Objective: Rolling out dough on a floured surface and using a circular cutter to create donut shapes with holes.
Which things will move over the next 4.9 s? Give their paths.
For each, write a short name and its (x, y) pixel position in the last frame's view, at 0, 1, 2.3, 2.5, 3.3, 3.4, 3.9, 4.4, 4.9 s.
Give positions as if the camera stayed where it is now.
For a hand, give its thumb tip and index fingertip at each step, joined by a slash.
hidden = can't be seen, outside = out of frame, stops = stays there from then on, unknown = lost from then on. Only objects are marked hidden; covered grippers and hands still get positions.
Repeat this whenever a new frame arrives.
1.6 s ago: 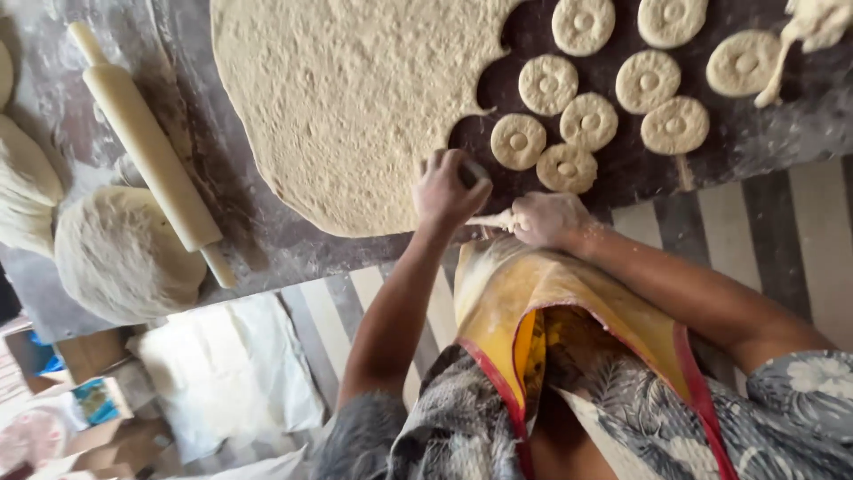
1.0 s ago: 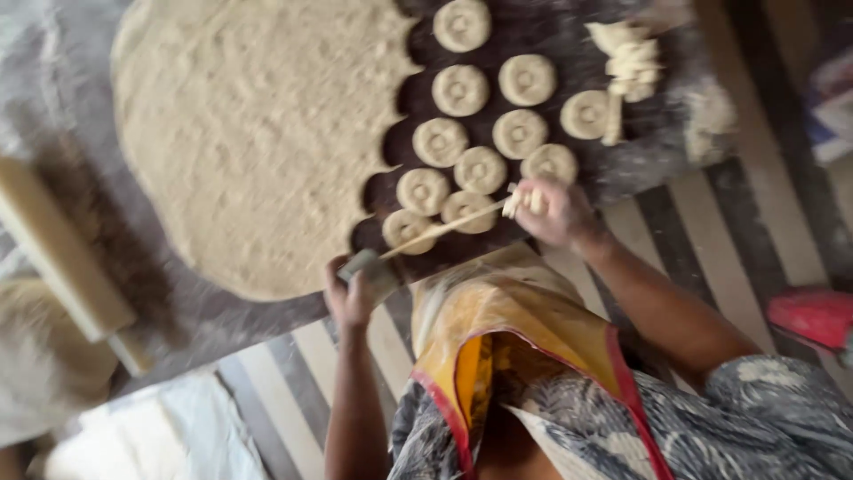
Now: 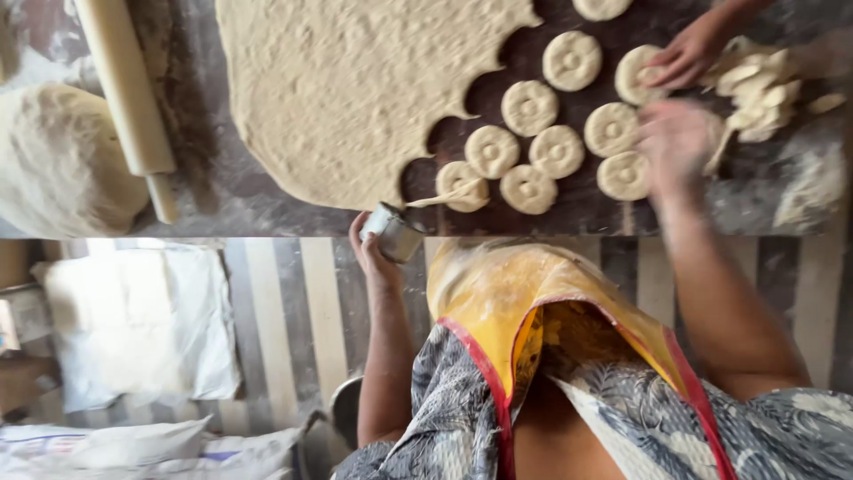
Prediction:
metal donut cutter: (393, 233) (458, 220) (445, 206) (466, 150) outside outside outside outside outside
left hand: (371, 237)/(364, 214) (453, 205)/(462, 190) (435, 186)/(456, 168) (459, 138)/(471, 107) outside outside outside outside outside
right hand: (652, 124)/(653, 109) (692, 143)/(704, 131) outside outside outside outside outside outside outside

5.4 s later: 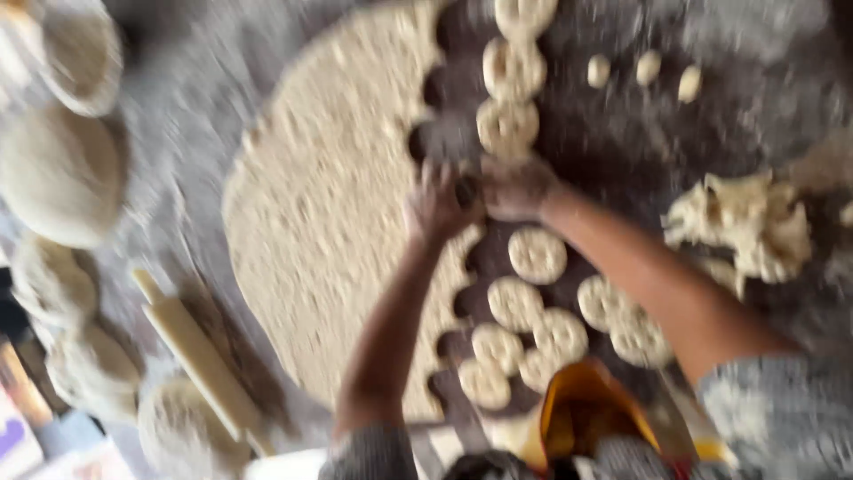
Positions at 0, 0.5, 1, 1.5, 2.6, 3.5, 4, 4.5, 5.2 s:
metal donut cutter: (464, 191) (410, 207) (437, 200) (443, 254) (430, 278) (388, 346) (401, 358) (390, 373) (383, 357)
handful of dough trimmings: hidden (494, 216) (475, 207) hidden (485, 295) (476, 361) (451, 389) (459, 382) (696, 173)
left hand: (480, 199)/(452, 161) (424, 216)/(394, 184) (449, 200)/(423, 182) (454, 264)/(448, 237) (439, 280)/(427, 264) (401, 355)/(380, 331) (413, 362)/(394, 343) (384, 360)/(369, 344) (372, 354)/(357, 345)
right hand: (480, 193)/(460, 168) (493, 210)/(490, 197) (480, 219)/(485, 204) (467, 243)/(473, 226) (478, 300)/(484, 288) (477, 367)/(477, 352) (466, 395)/(443, 380) (469, 397)/(463, 382) (720, 174)/(717, 176)

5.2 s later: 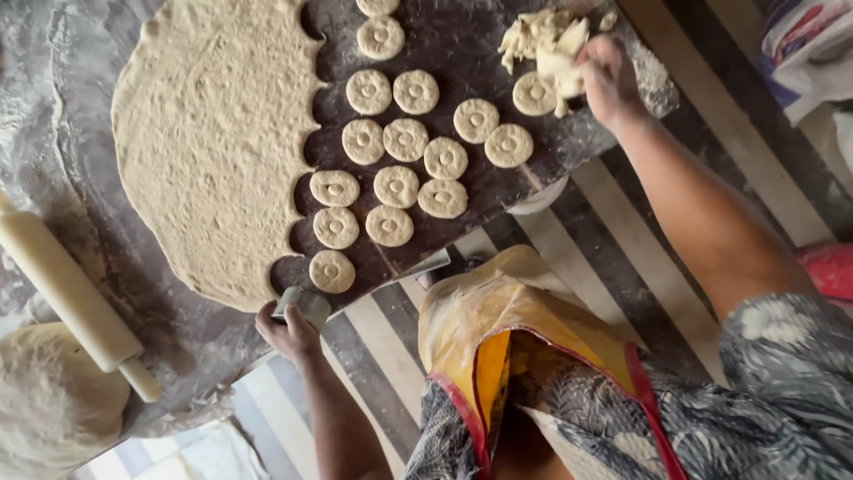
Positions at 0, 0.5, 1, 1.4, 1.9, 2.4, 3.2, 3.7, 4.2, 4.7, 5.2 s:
metal donut cutter: (303, 309) (325, 311) (360, 323) (356, 332) (297, 356) (347, 331) (376, 342) (369, 359) (368, 345) outside outside
cut dough donut: (335, 188) (335, 188) (335, 188) (335, 188) (369, 227) (417, 222) (500, 71) stops
handful of dough trimmings: (565, 69) (596, 74) hidden hidden hidden hidden hidden hidden hidden hidden hidden
left hand: (289, 305)/(271, 302) (317, 309)/(299, 302) (355, 321)/(338, 303) (349, 333)/(338, 307) (286, 360)/(270, 338) (335, 334)/(327, 309) (364, 339)/(361, 310) (356, 358)/(347, 325) (354, 335)/(349, 308) outside outside
right hand: (582, 65)/(580, 70) (609, 59)/(606, 43) (670, 23)/(665, 5) (584, 65)/(576, 50) (413, 212)/(422, 199) (443, 191)/(428, 186) (382, 147)/(386, 127) (382, 141)/(358, 127) (360, 163)/(362, 145) outside outside

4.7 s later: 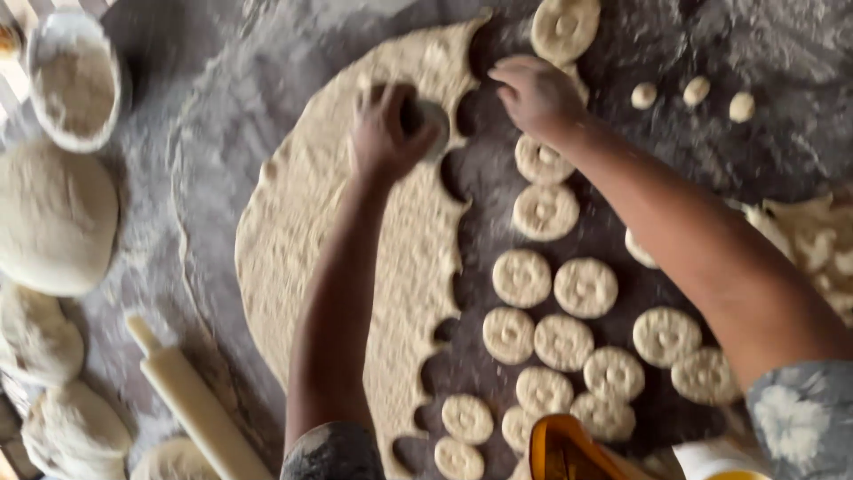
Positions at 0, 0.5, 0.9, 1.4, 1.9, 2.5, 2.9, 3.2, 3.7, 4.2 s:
metal donut cutter: (422, 127) (434, 46) (419, 55) (452, 115) (429, 150) (439, 182) (448, 223) (421, 210) (423, 270) (401, 278)
handful of dough trimmings: hidden hidden hidden hidden (490, 176) (501, 171) (485, 203) (474, 225) (473, 260) (472, 298)
left hand: (432, 124)/(413, 94) (453, 47)/(436, 28) (426, 47)/(404, 29) (467, 123)/(456, 90) (441, 149)/(423, 128) (451, 165)/(421, 146) (464, 237)/(442, 204) (435, 215)/(411, 199) (444, 285)/(435, 260) (411, 271)/(393, 248)
right hand: (501, 83)/(496, 67) (475, 58)/(477, 63) (493, 92)/(485, 79) (470, 129)/(482, 118) (484, 178)/(480, 158) (494, 176)/(505, 159) (458, 231)/(448, 190) (470, 231)/(476, 217) (448, 260)/(456, 243) (475, 303)/(476, 259)

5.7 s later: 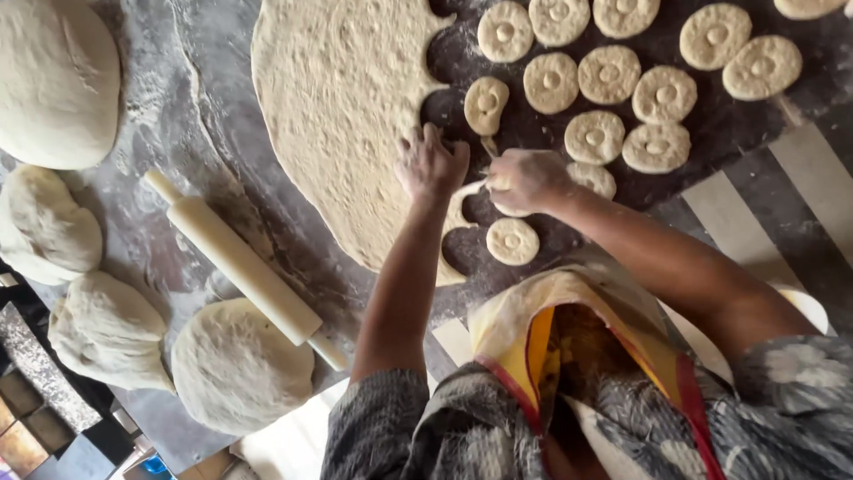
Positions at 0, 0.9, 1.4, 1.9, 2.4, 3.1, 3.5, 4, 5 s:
metal donut cutter: (446, 153) (459, 194) (446, 284) (425, 280) (444, 232) (424, 282) (456, 258) (448, 262) (455, 264)
handful of dough trimmings: (488, 184) (483, 207) (521, 227) (477, 250) (519, 252) (585, 254) (772, 81) outside hidden
left hand: (459, 147)/(436, 137) (470, 197)/(457, 183) (427, 261)/(429, 260) (439, 279)/(408, 263) (459, 248)/(443, 215) (435, 287)/(418, 265) (465, 266)/(438, 244) (445, 250)/(416, 257) (443, 251)/(429, 269)
right hand: (491, 196)/(499, 180) (482, 220)/(494, 202) (511, 238)/(517, 224) (475, 256)/(457, 218) (461, 248)/(464, 234) (589, 258)/(598, 242) (788, 61)/(816, 56) outside outside

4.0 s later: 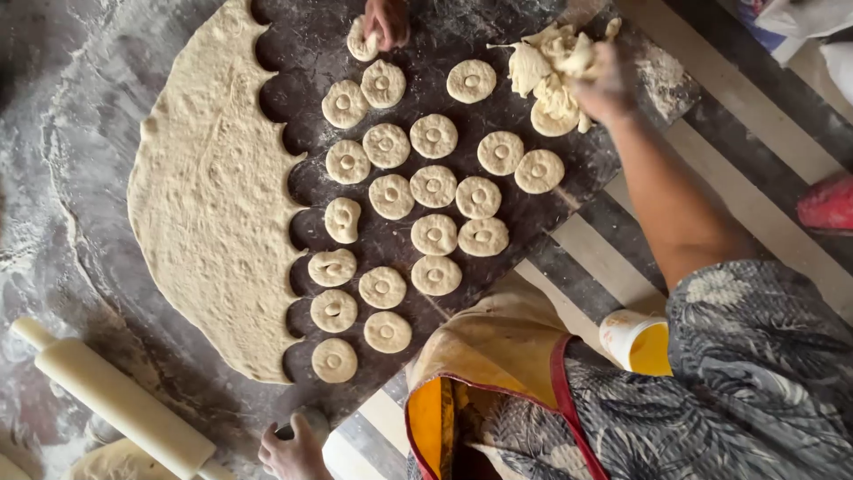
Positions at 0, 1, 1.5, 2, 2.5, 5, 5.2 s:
metal donut cutter: (304, 425) (318, 420) (306, 416) (312, 411) (315, 406) (324, 388) (314, 418)
pile of dough scraps: (553, 67) (569, 55) (614, 51) (615, 114) (641, 106) (675, 191) (497, 221)
left hand: (297, 416)/(273, 426) (301, 413)/(293, 430) (288, 408)/(274, 420) (295, 404)/(284, 415) (297, 399)/(285, 411) (323, 377)/(306, 384) (316, 406)/(296, 412)
right hand: (578, 71)/(597, 40) (539, 76)/(555, 41) (629, 34)/(634, 9) (610, 131)/(618, 101) (621, 103)/(635, 74) (567, 128)/(564, 125) (491, 213)/(476, 205)

